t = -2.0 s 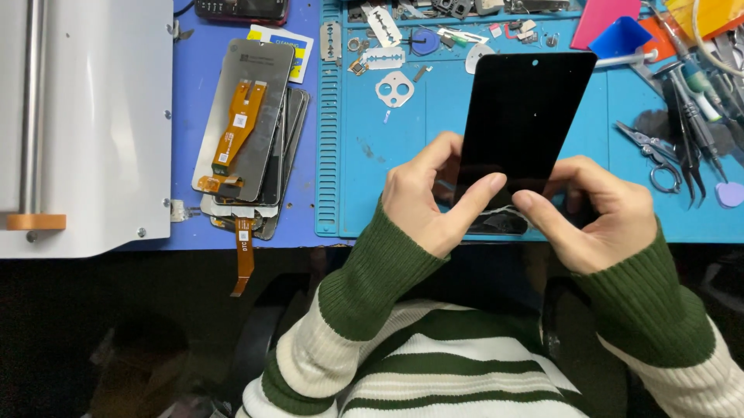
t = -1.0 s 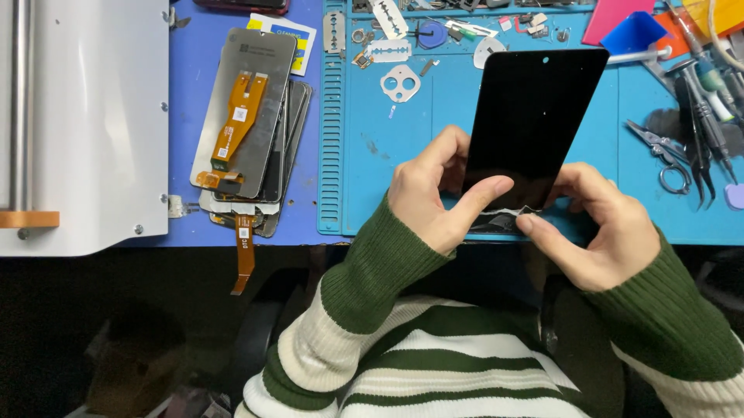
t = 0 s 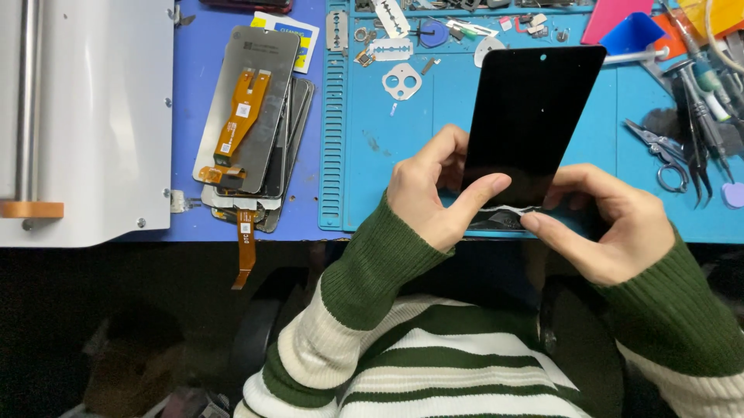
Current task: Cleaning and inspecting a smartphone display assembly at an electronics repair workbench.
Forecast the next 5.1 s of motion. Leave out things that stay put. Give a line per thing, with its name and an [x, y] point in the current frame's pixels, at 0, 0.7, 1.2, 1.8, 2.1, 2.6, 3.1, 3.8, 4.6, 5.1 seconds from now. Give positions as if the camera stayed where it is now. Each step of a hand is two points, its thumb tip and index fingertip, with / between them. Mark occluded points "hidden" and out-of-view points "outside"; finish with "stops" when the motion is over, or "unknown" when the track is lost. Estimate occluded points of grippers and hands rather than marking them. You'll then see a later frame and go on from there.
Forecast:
black smartphone display panel: [528, 135] [529, 132] [525, 130] [481, 116] [464, 124] [463, 134] [580, 50] [552, 84] [669, 37] [565, 71]
left hand: [504, 177]/[478, 172] [503, 176]/[478, 171] [501, 174]/[474, 167] [494, 156]/[472, 132] [518, 120]/[552, 77] [516, 114]/[525, 92] [529, 124]/[519, 130] [547, 140]/[551, 101] [546, 143]/[563, 114] [515, 124]/[549, 114]
right hand: [528, 220]/[537, 189] [532, 205]/[541, 177] [534, 205]/[538, 184] [539, 182]/[542, 151] [542, 171]/[535, 136] [521, 178]/[542, 129] [599, 124]/[632, 98] [558, 150]/[589, 123] [612, 125]/[627, 89] [562, 160]/[581, 121]

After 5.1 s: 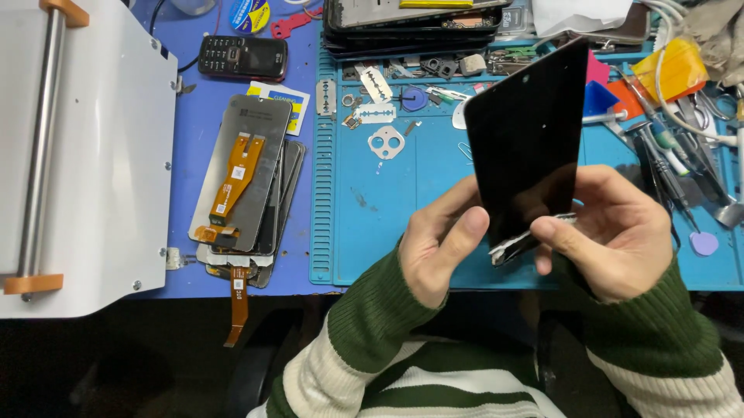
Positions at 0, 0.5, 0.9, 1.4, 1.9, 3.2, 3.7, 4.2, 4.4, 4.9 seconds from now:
black smartphone display panel: [527, 151] [478, 172] [444, 207] [416, 207] [415, 215] [415, 201] [414, 204] stops
left hand: [479, 211]/[514, 193] [482, 227]/[483, 186] [495, 217]/[485, 124] [458, 190]/[462, 166] [468, 196]/[468, 173] [465, 191]/[463, 168] [466, 194]/[463, 173] [465, 193]/[463, 171] [462, 191]/[459, 174] [461, 192]/[457, 173]
right hand: [534, 224]/[549, 188] [511, 225]/[521, 190] [485, 244]/[477, 215] [511, 209]/[491, 209] [489, 204]/[501, 218] [510, 200]/[495, 216] [506, 197]/[497, 219] [502, 202]/[494, 218] [520, 208]/[490, 207] [515, 213]/[488, 211]

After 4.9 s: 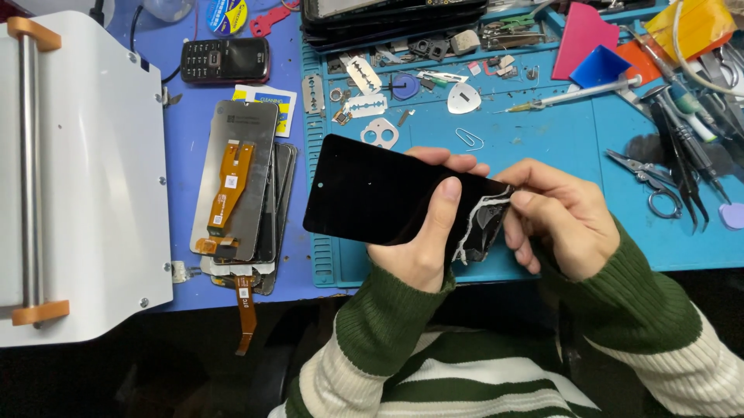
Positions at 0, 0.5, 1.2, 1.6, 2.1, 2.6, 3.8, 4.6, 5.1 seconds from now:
right hand: [518, 195]/[489, 193] [517, 191]/[487, 192] [532, 179]/[490, 195] [508, 199]/[489, 199] [497, 207]/[491, 209] [491, 206]/[495, 214] [505, 212]/[489, 208] [483, 212]/[490, 214] [484, 206]/[491, 213]

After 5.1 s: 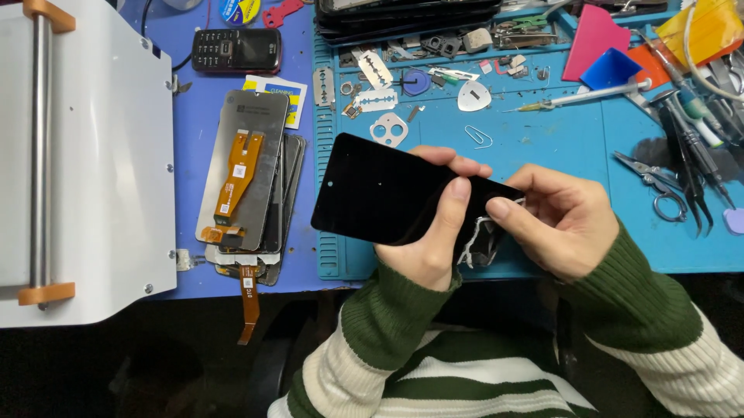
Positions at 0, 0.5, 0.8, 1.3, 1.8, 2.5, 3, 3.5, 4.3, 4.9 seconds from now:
right hand: [491, 205]/[498, 213] [497, 201]/[496, 205] [513, 200]/[492, 197] [526, 205]/[498, 197] [509, 215]/[496, 213] [476, 223]/[488, 218] [483, 219]/[493, 218] [488, 220]/[496, 217] [508, 214]/[491, 215] [498, 216]/[496, 220]

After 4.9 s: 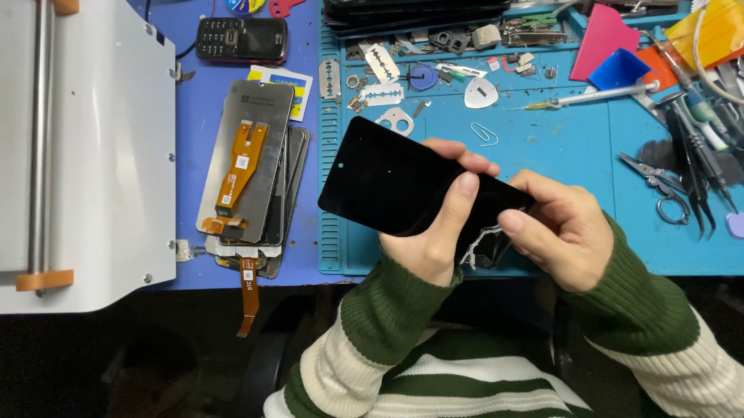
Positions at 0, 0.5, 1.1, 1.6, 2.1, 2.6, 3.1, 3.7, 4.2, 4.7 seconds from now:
black smartphone display panel: [422, 190] [421, 191] [416, 192] [409, 192] [411, 194] [406, 197] [405, 197] [407, 193] [412, 193] [410, 201]
left hand: [469, 176]/[460, 154] [469, 175]/[458, 155] [462, 175]/[452, 153] [452, 171]/[440, 151] [450, 171]/[441, 153] [442, 171]/[432, 155] [440, 172]/[430, 155] [444, 170]/[429, 150] [455, 174]/[440, 148] [453, 177]/[435, 157]
right hand: [507, 214]/[504, 219] [516, 209]/[506, 219] [499, 202]/[509, 225] [508, 195]/[528, 224] [532, 187]/[519, 217] [535, 200]/[517, 212] [525, 201]/[516, 215] [511, 185]/[521, 214] [499, 193]/[502, 222] [502, 196]/[490, 216]

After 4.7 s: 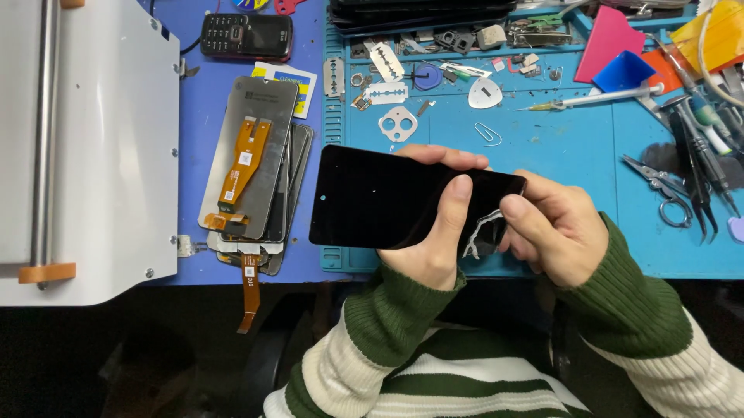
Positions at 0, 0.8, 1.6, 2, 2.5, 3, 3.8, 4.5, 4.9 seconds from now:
black smartphone display panel: [416, 201] [438, 204] [441, 192] [443, 193] [444, 193] [444, 194] [442, 193] [444, 195] [435, 194]
left hand: [462, 178]/[444, 157] [487, 190]/[462, 153] [471, 173]/[465, 146] [471, 169]/[471, 152] [470, 172]/[468, 154] [471, 173]/[470, 154] [471, 171]/[468, 156] [473, 176]/[468, 155] [458, 168]/[451, 152]
right hand: [509, 198]/[496, 218] [530, 199]/[503, 188] [534, 207]/[508, 180] [518, 213]/[505, 185] [516, 213]/[506, 188] [518, 218]/[506, 199] [533, 214]/[523, 204] [512, 218]/[533, 225] [547, 219]/[535, 222]

